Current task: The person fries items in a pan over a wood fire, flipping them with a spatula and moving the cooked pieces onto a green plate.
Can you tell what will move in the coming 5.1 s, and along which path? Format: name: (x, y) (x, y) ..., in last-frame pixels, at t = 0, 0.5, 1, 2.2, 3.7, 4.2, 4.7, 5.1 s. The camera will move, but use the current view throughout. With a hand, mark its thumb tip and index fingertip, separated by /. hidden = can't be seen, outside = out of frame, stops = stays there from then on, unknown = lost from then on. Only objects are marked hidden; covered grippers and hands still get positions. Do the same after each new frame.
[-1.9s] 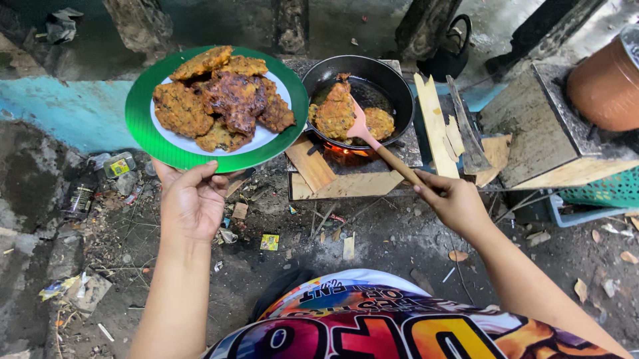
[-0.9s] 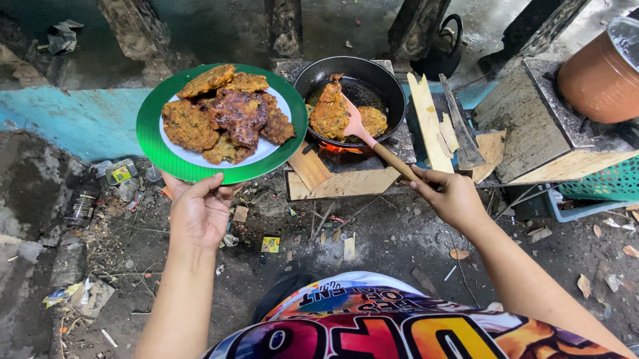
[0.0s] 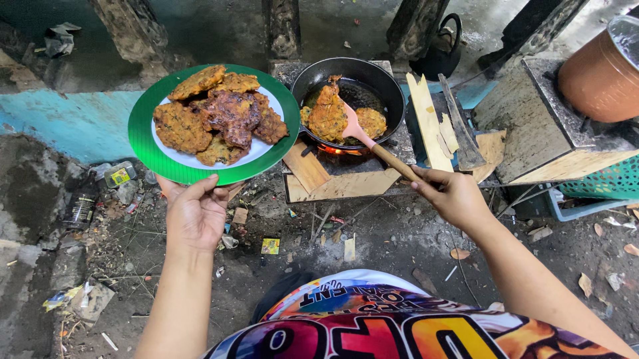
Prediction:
green-rimmed plate of fritters: (215, 126) (217, 123) (218, 122) (218, 120) (221, 116) (224, 114) (268, 99) (292, 92)
pink spatula with wooden handle: (376, 149) (377, 149) (379, 149) (378, 149) (380, 152) (388, 148) (385, 72) (372, 52)
large golden fritter: (327, 113) (328, 114) (329, 114) (328, 115) (330, 119) (339, 117) (305, 45) (290, 53)
left hand: (214, 181)/(169, 151) (218, 180)/(173, 149) (219, 179)/(170, 149) (219, 178)/(173, 147) (222, 174)/(177, 141) (226, 172)/(182, 139) (270, 150)/(225, 113) (292, 141)/(251, 103)
right hand: (413, 186)/(416, 169) (415, 187)/(418, 170) (416, 186)/(418, 169) (416, 188)/(418, 172) (420, 190)/(422, 173) (436, 176)/(429, 170) (461, 88)/(448, 82) (445, 69)/(441, 49)

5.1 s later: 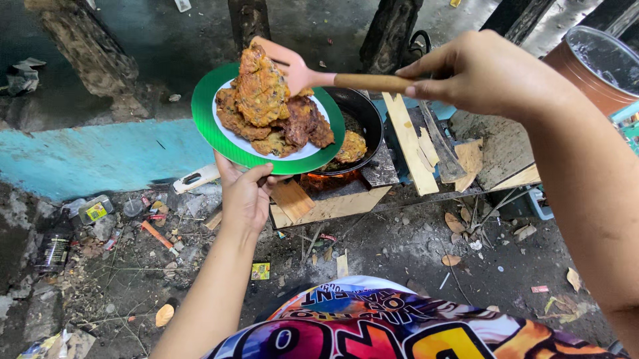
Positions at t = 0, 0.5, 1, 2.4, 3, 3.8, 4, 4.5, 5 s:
green-rimmed plate of fritters: (268, 120) (257, 129) (185, 144) (230, 204) (293, 231) (275, 219) (274, 222) (261, 230) (258, 229)
pink spatula with wooden handle: (341, 80) (377, 55) (353, 103) (349, 139) (365, 133) (376, 127) (369, 123) (358, 129) (369, 143)
large golden fritter: (262, 86) (247, 104) (165, 119) (214, 189) (278, 219) (261, 209) (260, 213) (247, 221) (242, 219)
left hand: (271, 168)/(227, 133) (251, 184)/(211, 148) (189, 208)/(138, 177) (232, 269)/(184, 238) (292, 293)/(248, 262) (265, 279)/(231, 245) (260, 284)/(226, 249) (249, 297)/(211, 260) (247, 297)/(209, 260)
right hand: (412, 94)/(406, 74) (424, 90)/(425, 70) (388, 132)/(379, 119) (399, 164)/(394, 146) (414, 155)/(407, 136) (417, 156)/(416, 138) (404, 149)/(403, 134) (398, 142)/(396, 131) (419, 163)/(414, 156)

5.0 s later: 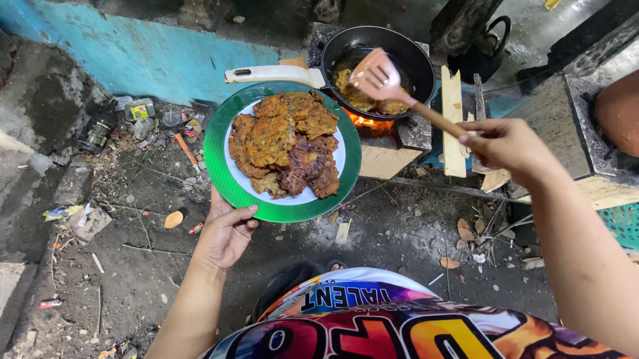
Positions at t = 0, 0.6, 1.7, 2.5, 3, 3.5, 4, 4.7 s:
green-rimmed plate of fritters: (283, 153) (280, 148) (279, 137) (257, 117) (250, 115) (242, 113) (247, 113) (246, 103)
pink spatula with wooden handle: (416, 106) (425, 104) (416, 75) (446, 98) (418, 89) (416, 84) (445, 95) (417, 106)
large golden fritter: (271, 138) (267, 133) (263, 121) (238, 96) (230, 94) (222, 91) (229, 90) (224, 79)
round golden fritter: (391, 105) (391, 105) (391, 105) (391, 105) (351, 88) (362, 98) (375, 90) (363, 95)
left hand: (254, 209)/(230, 166) (252, 206)/(224, 160) (251, 198)/(225, 156) (235, 182)/(199, 139) (231, 178)/(196, 138) (224, 178)/(189, 137) (228, 178)/(192, 135) (227, 170)/(188, 129)
right hand: (462, 139)/(459, 133) (467, 128)/(469, 121) (451, 105)/(452, 92) (499, 120)/(497, 110) (462, 119)/(457, 110) (463, 113)/(463, 97) (491, 116)/(493, 102) (461, 117)/(458, 110)

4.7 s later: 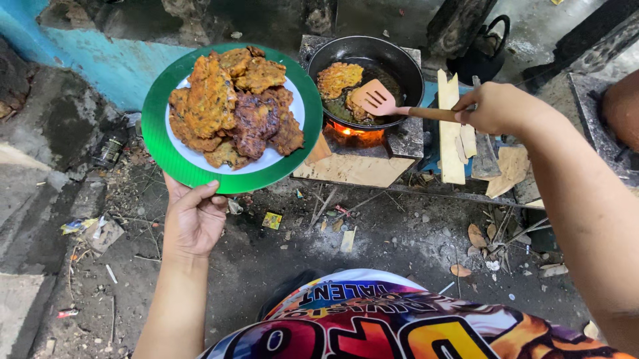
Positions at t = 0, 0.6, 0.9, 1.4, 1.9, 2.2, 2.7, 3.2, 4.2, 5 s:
green-rimmed plate of fritters: (233, 119) (220, 121) (235, 124) (281, 114) (335, 101) (360, 92) (379, 70) (369, 64) (344, 79) (276, 168)
pink spatula with wooden handle: (412, 112) (416, 96) (412, 108) (330, 90) (388, 76) (406, 75) (419, 50) (405, 44) (387, 58) (325, 130)
large golden fritter: (210, 96) (198, 97) (216, 101) (269, 90) (315, 76) (338, 66) (353, 49) (343, 45) (318, 58) (245, 149)
round golden fritter: (359, 102) (380, 97) stops
long gray piece of wood: (482, 140) (482, 140) (482, 140) (482, 140) (482, 140) (482, 140) (496, 129) (509, 129) (511, 155) (447, 185)
left hand: (215, 186)/(177, 146) (205, 186)/(169, 148) (217, 185)/(184, 147) (260, 170)/(232, 130) (307, 162)/(280, 127) (335, 156)/(306, 123) (364, 143)/(330, 111) (358, 140)/(321, 111) (335, 156)/(292, 126) (268, 245)/(220, 206)
right hand: (458, 121)/(456, 113) (454, 135)/(461, 115) (432, 150)/(438, 138) (349, 153)/(351, 139) (394, 147)/(403, 108) (475, 120)/(469, 97) (486, 164)/(494, 167) (488, 167)/(486, 171) (538, 199)/(522, 194) (454, 186)/(448, 188)

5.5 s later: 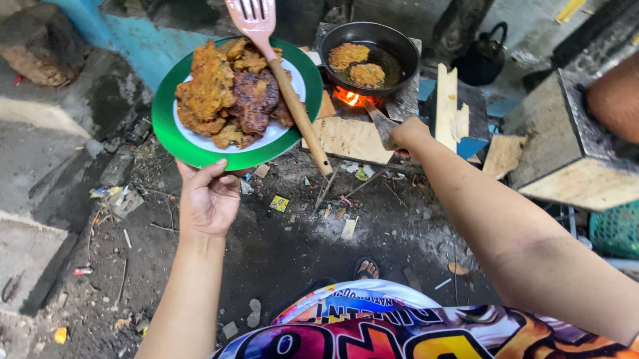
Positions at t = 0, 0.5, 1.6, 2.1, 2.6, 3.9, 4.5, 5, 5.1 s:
green-rimmed plate of fritters: (238, 104) (245, 97) (243, 96) (242, 96) (237, 95) (240, 85) (281, 86) (268, 75) (266, 76)
pink spatula with wooden handle: (280, 74) (287, 73) (288, 73) (286, 72) (280, 71) (286, 65) (340, 69) (449, 60) (447, 58)
large golden fritter: (210, 82) (216, 77) (214, 74) (213, 73) (206, 73) (211, 63) (263, 64) (244, 57) (240, 58)
long gray piece of wood: (377, 117) (380, 118) (388, 107) (370, 115) (371, 117) (360, 123) stops
left hand: (223, 164)/(189, 135) (231, 160)/(201, 132) (229, 158)/(198, 128) (227, 158)/(198, 131) (222, 157)/(188, 129) (224, 147)/(195, 120) (267, 147)/(235, 112) (264, 138)/(226, 110) (264, 138)/(226, 112)
right hand: (394, 135)/(395, 141) (395, 134)/(395, 142) (406, 114)/(417, 116) (372, 123)/(374, 132) (374, 132)/(375, 138) (383, 126)/(387, 127) (347, 128)/(349, 113) (488, 89)/(493, 77) (489, 84)/(491, 75)

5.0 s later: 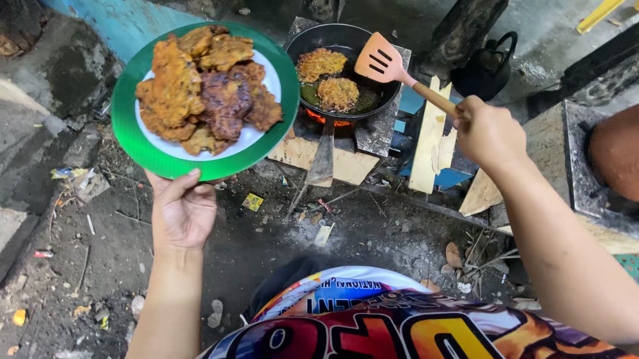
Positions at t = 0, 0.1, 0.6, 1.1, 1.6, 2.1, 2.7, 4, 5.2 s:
green-rimmed plate of fritters: (206, 102) (204, 102) (189, 87) (176, 74) (176, 73) (180, 73) (174, 75) (176, 76) (193, 93)
pink spatula with wooden handle: (416, 87) (415, 84) (388, 96) (370, 103) (365, 112) (371, 112) (399, 94) (345, 123) (348, 123)
large golden fritter: (175, 82) (171, 83) (158, 66) (145, 50) (145, 49) (149, 47) (143, 49) (147, 51) (171, 70)
round golden fritter: (337, 94) (337, 94) (313, 83) (297, 99) (297, 94) (316, 96) (322, 99) (305, 93) (308, 92)
left hand: (197, 174)/(158, 139) (199, 173)/(158, 140) (182, 157)/(144, 123) (165, 144)/(127, 109) (163, 142)/(126, 106) (166, 141)/(132, 104) (160, 142)/(125, 106) (160, 142)/(128, 105) (176, 156)/(145, 119)
right hand: (454, 123)/(460, 110) (456, 117)/(460, 106) (432, 133)/(435, 119) (410, 140)/(414, 128) (411, 145)/(412, 133) (414, 141)/(413, 130) (440, 119)/(441, 104) (378, 163)/(384, 150) (379, 168)/(386, 154)

